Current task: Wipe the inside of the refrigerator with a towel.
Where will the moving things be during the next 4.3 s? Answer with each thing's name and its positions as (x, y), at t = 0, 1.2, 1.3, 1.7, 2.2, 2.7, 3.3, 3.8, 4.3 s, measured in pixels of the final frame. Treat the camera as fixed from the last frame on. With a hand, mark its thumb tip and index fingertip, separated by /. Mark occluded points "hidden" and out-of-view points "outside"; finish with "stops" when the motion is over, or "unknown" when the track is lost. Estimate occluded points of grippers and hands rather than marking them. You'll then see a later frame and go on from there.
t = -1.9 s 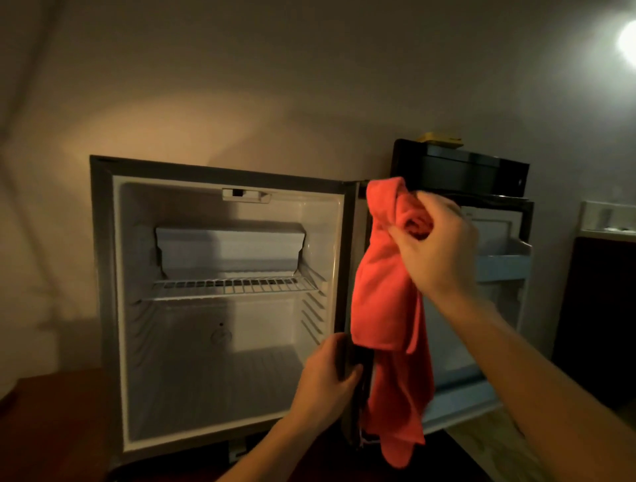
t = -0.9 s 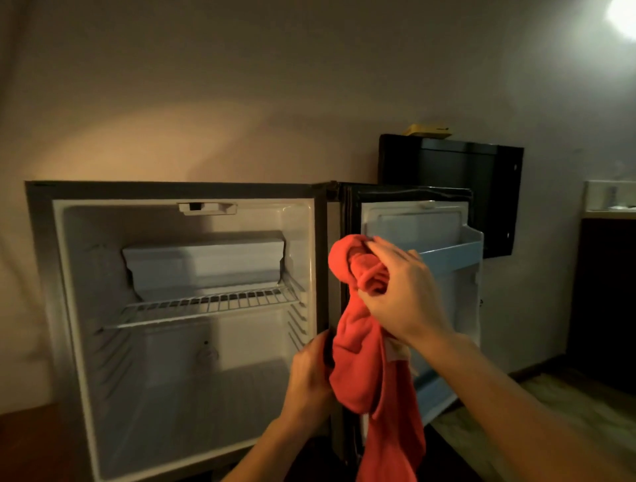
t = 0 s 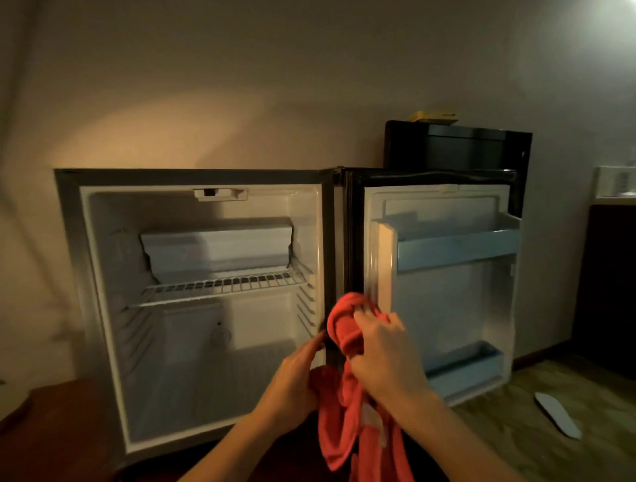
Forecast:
red towel: (353, 398) (369, 442) (361, 448) outside outside (362, 481) outside outside outside
mini fridge door: (437, 293) (452, 296) (454, 300) (473, 301) (464, 301) (457, 296) (472, 301) (476, 302) (483, 305)
left hand: (326, 377)/(329, 329) (389, 264)/(407, 232) (386, 263)/(405, 232) (389, 270)/(401, 232) (401, 286)/(399, 233) (432, 265)/(420, 232) (420, 263)/(417, 238) (440, 254)/(422, 242) (424, 253)/(415, 237)
right hand: (355, 347)/(350, 309) (363, 415)/(354, 353) (351, 454)/(354, 376) (355, 465)/(356, 428) (364, 462)/(359, 416) (357, 465)/(364, 419) (419, 448)/(417, 446) (432, 466)/(442, 443) (466, 460)/(472, 457)

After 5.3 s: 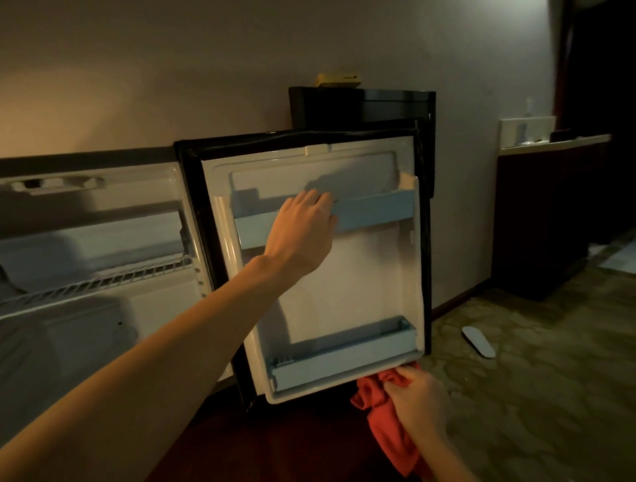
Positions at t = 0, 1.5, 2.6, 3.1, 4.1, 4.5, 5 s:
red towel: (388, 417) (471, 353) (463, 248) (462, 294) (332, 238) (471, 235) (333, 255)
left hand: (333, 212)/(331, 199) (327, 221)/(329, 205) (317, 229)/(319, 205) (300, 236)/(294, 211) (289, 239)/(291, 208) (296, 228)/(295, 197) (285, 247)/(285, 215)
right hand: (385, 385)/(385, 378) (451, 296)/(458, 268) (443, 160)/(465, 119) (449, 214)/(458, 183) (337, 132)/(339, 110) (442, 128)/(448, 126) (275, 141)/(281, 123)

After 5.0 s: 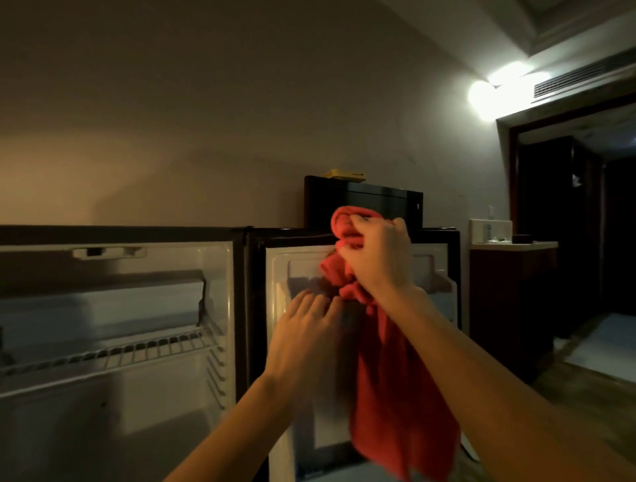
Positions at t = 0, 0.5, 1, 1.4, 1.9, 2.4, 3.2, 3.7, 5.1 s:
red towel: (390, 353) (343, 355) (330, 359) (425, 346) (410, 313) (229, 427) (234, 387) (241, 476) (263, 360)
mini fridge door: (358, 358) (379, 360) (367, 364) (355, 364) (350, 353) stops
left hand: (338, 339)/(338, 307) (319, 348)/(325, 318) (320, 338)/(331, 321) (319, 341)/(326, 302) (273, 367)/(310, 321) (172, 467)/(185, 423) (191, 473)/(204, 437) (181, 464)/(198, 438) outside/(207, 447)
right hand: (341, 240)/(346, 226) (272, 272)/(260, 242) (274, 265)/(265, 234) (429, 256)/(424, 240) (377, 252)/(381, 223) (234, 332)/(242, 300) (219, 273)/(229, 256) (212, 398)/(222, 374) (236, 277)/(236, 260)

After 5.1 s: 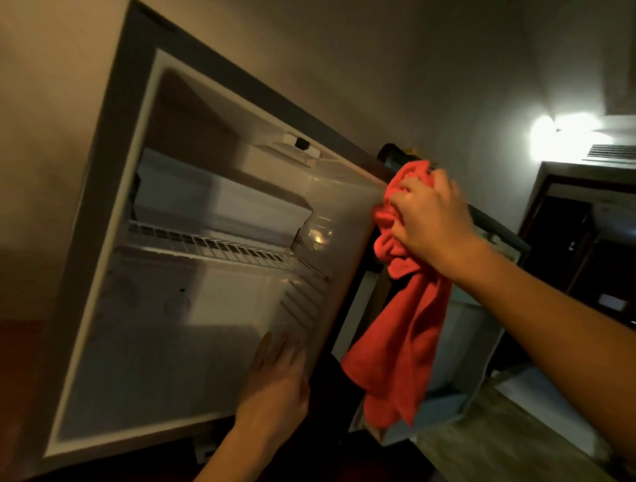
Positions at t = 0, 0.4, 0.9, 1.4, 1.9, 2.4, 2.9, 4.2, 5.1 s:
red towel: (402, 308) (357, 420) (313, 422) (349, 293) (333, 302) (301, 375) (291, 417) (156, 480) outside
left hand: (299, 401)/(301, 363) (286, 398)/(288, 375) (266, 400)/(264, 378) (255, 380)/(262, 346) (256, 386)/(261, 357) (229, 418)/(232, 396) (204, 439)/(207, 411) outside outside/(162, 411)
right hand: (401, 223)/(404, 206) (336, 369)/(336, 358) (299, 409)/(292, 388) (387, 198)/(407, 175) (341, 240)/(388, 213) (316, 345)/(345, 312) (285, 392)/(300, 390) outside (267, 446)/(273, 441)

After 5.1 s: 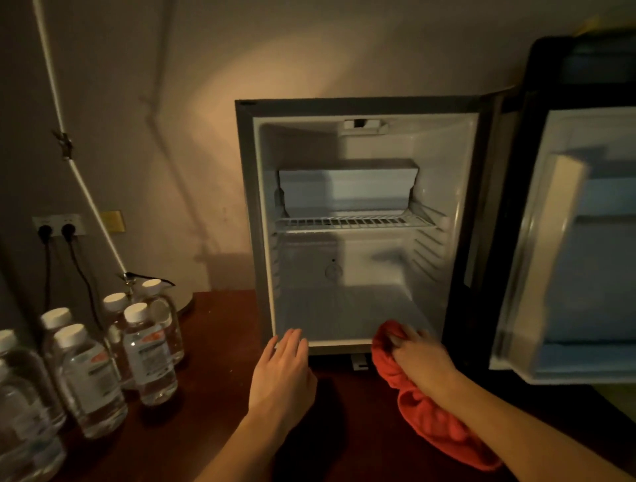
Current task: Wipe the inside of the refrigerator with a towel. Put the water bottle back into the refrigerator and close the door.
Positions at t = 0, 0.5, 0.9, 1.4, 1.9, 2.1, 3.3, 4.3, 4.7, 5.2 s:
red towel: (422, 403) (454, 412) (442, 430) (217, 451) (179, 420) (174, 424) (177, 411) stops
clear water bottle with white cap: outside outside outside outside outside outside outside (278, 335) (321, 286) (310, 268)
clear water bottle with white cap: (22, 427) (22, 427) (22, 427) (22, 427) (22, 427) (22, 427) outside (331, 328) (357, 289) (336, 269)
left hand: (312, 359)/(312, 324) (310, 384)/(309, 354) (254, 423)/(252, 386) outside/(117, 468) outside/(55, 471) outside outside (298, 358)/(271, 334) (336, 310)/(315, 292) (319, 289)/(306, 279)
right hand: (408, 370)/(412, 367) (443, 416)/(410, 355) (434, 444)/(400, 385) (189, 471)/(188, 410) (143, 422)/(175, 380) (125, 426)/(170, 375) outside (317, 346)/(337, 300) (343, 299)/(361, 272) (327, 279)/(337, 266)

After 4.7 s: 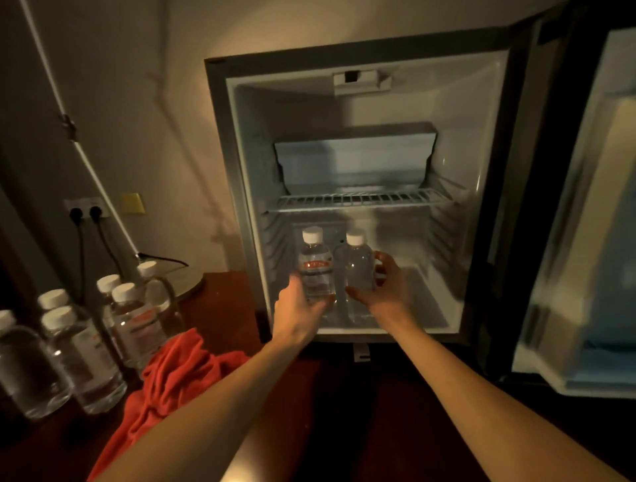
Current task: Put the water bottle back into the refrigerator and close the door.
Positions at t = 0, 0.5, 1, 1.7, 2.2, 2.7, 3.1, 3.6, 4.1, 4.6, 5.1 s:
clear water bottle with white cap: (316, 272) (311, 251) (311, 252) (307, 244) stops
clear water bottle with white cap: (359, 276) (341, 253) (341, 249) (341, 240) stops
clear water bottle with white cap: (84, 361) (84, 361) (84, 361) (84, 361) (84, 361) (88, 357) (91, 353) (99, 331) (282, 297) (307, 272) (309, 265)
clear water bottle with white cap: (139, 330) (139, 330) (139, 330) (139, 330) (139, 330) (139, 332) (142, 332) (159, 306) (339, 304) (343, 269) (337, 261)
left hand: (334, 299)/(312, 278) (323, 274)/(310, 263) (321, 283)/(309, 277) (265, 398)/(245, 352) (56, 442)/(38, 396) (84, 390)/(61, 372) (105, 376)/(75, 369) (112, 358)/(81, 346) (292, 333)/(270, 318) (328, 290)/(300, 281) (323, 288)/(305, 282)
right hand: (342, 288)/(365, 257) (331, 263)/(341, 249) (332, 277)/(343, 266) (283, 395)/(295, 350) (88, 402)/(114, 351) (111, 355)/(143, 329) (112, 347)/(143, 325) (119, 330)/(158, 298) (312, 317)/(339, 296) (330, 277)/(332, 270) (321, 275)/(327, 265)

